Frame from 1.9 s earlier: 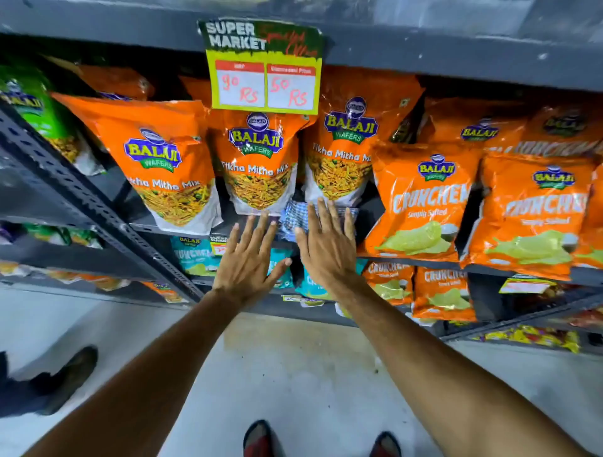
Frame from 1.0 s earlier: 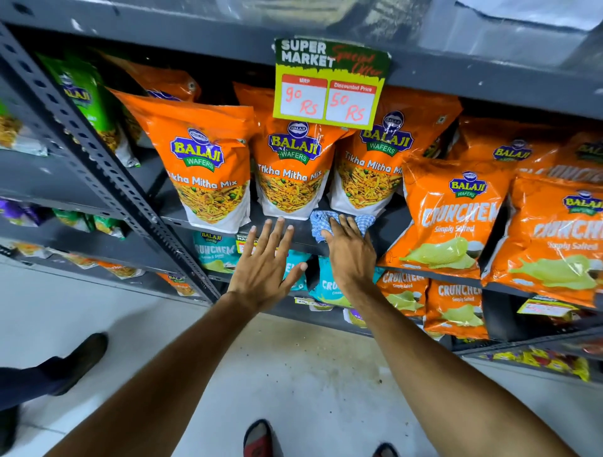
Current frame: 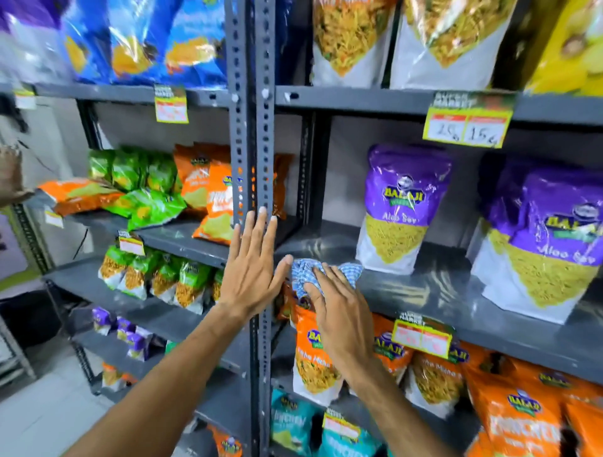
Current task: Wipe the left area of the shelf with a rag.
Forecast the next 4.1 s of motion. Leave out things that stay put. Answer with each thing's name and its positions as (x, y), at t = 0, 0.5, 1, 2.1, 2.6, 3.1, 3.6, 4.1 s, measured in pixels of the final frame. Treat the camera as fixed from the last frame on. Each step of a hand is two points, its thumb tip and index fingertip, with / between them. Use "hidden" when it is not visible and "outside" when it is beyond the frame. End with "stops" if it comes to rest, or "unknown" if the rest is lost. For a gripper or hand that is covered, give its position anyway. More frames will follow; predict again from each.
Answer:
blue checkered rag: (323, 277) (315, 215) (314, 225) (308, 253) (305, 235) (324, 225) (301, 243) (311, 263)
left hand: (287, 255)/(269, 219) (284, 198)/(268, 167) (278, 197)/(268, 169) stops
right hand: (310, 285)/(316, 269) (316, 221)/(316, 220) (310, 211)/(319, 224) (294, 248)/(297, 241) (310, 232)/(311, 242) (315, 225)/(314, 222) (284, 241)/(279, 243) (311, 255)/(318, 267)

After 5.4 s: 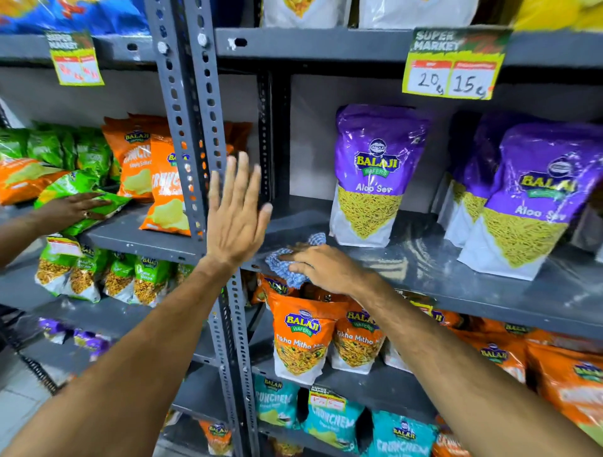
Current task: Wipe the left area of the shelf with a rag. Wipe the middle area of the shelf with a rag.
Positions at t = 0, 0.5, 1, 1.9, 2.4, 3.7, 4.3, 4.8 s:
blue checkered rag: (292, 262) (378, 272) (340, 259) (394, 267) (416, 272) (409, 196) (422, 218) (429, 231)
left hand: (265, 201)/(251, 164) (323, 267)/(312, 243) (322, 268)/(312, 246) (324, 268)/(313, 246) (330, 269)/(316, 245) (385, 273)/(373, 249) stops
right hand: (292, 265)/(295, 267) (375, 271)/(367, 264) (342, 257)/(337, 253) (399, 261)/(402, 265) (425, 267)/(420, 264) (416, 195)/(417, 194) (387, 206)/(391, 210) (403, 239)/(406, 238)

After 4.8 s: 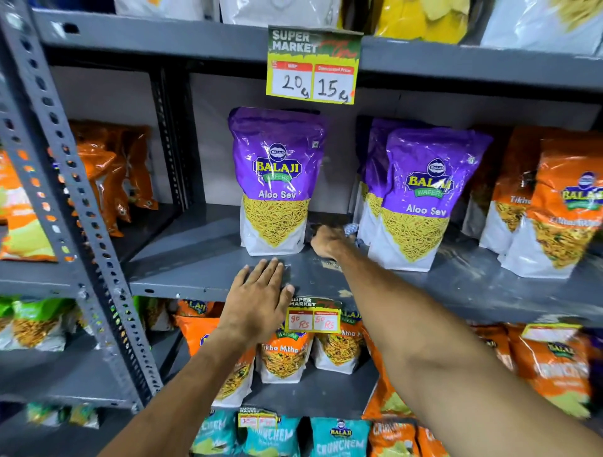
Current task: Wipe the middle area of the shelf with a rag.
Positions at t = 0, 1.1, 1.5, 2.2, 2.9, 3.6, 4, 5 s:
blue checkered rag: (341, 233) (351, 286) (322, 229) (324, 233) (347, 286) (334, 281) (366, 281) (341, 281)
right hand: (317, 243)/(322, 241) (365, 289)/(342, 280) (336, 229)/(330, 234) (324, 239)/(326, 232) (367, 278)/(341, 277) (322, 283)/(334, 272) (358, 277)/(367, 273) (339, 282)/(329, 273)

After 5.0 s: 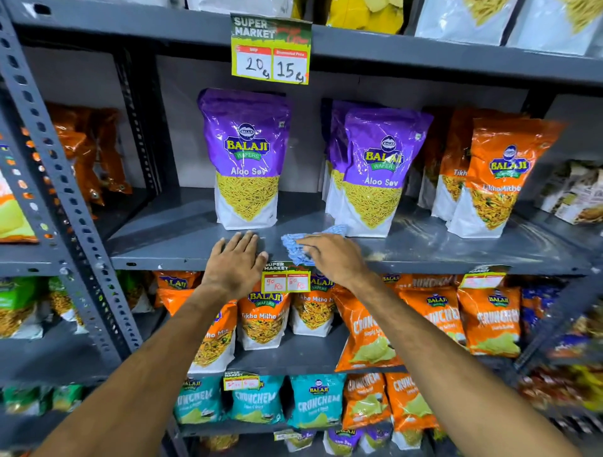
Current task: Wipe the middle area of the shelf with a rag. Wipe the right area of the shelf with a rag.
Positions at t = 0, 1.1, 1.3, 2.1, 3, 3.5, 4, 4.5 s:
blue checkered rag: (309, 245) (394, 241) (348, 251) (394, 247) (397, 250) (432, 245) (398, 189) (400, 198)
left hand: (264, 252)/(254, 233) (331, 259)/(321, 236) (331, 258)/(321, 237) (331, 259)/(321, 237) (372, 262)/(359, 239) (418, 257)/(385, 237) (417, 253)/(388, 235) (411, 256)/(387, 238)
right hand: (307, 246)/(299, 240) (388, 237)/(391, 234) (347, 248)/(350, 242) (384, 250)/(392, 243) (394, 258)/(393, 244) (431, 250)/(426, 241) (407, 192)/(403, 187) (378, 199)/(375, 201)

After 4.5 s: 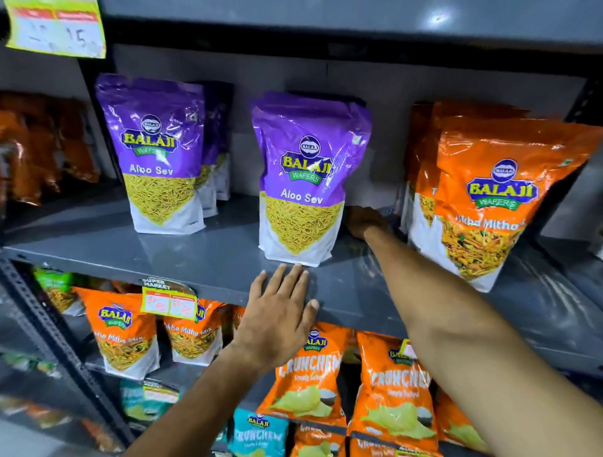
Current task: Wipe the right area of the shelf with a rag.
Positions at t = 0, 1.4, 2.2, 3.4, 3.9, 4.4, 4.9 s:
blue checkered rag: (375, 217) (343, 272) (355, 238) (404, 312) (386, 310) (379, 245) (358, 234)
right hand: (344, 216)/(346, 217) (347, 270)/(335, 263) (369, 247)/(370, 237) (440, 305)/(399, 307) (419, 302)/(382, 300) (405, 245)/(379, 241) (365, 246)/(365, 233)

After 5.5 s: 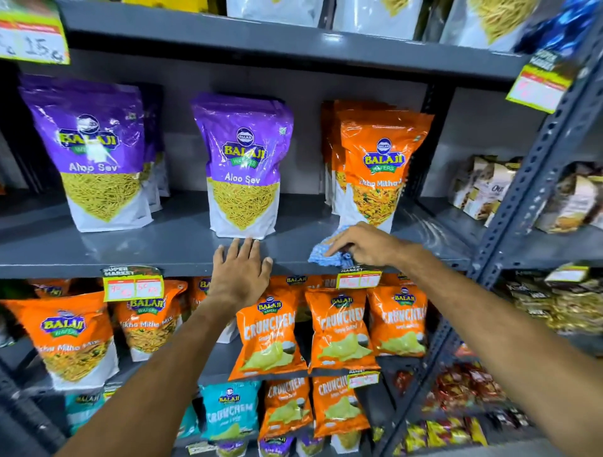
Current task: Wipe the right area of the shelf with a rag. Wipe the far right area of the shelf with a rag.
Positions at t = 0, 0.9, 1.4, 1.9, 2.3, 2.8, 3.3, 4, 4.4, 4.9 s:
blue checkered rag: (333, 252) (407, 253) (418, 248) (421, 201) (393, 200) (420, 203) (417, 232) (422, 234) (419, 203) (412, 213)
left hand: (268, 257)/(256, 238) (291, 262)/(280, 240) (381, 258)/(364, 237) (397, 253)/(376, 233) (390, 253)/(376, 235) stops
right hand: (360, 249)/(330, 255) (430, 252)/(402, 248) (444, 246)/(416, 240) (431, 207)/(423, 200) (393, 197)/(396, 196) (395, 200)/(395, 206) (425, 240)/(417, 240) (433, 231)/(416, 225) (426, 209)/(419, 205) (412, 218)/(406, 217)

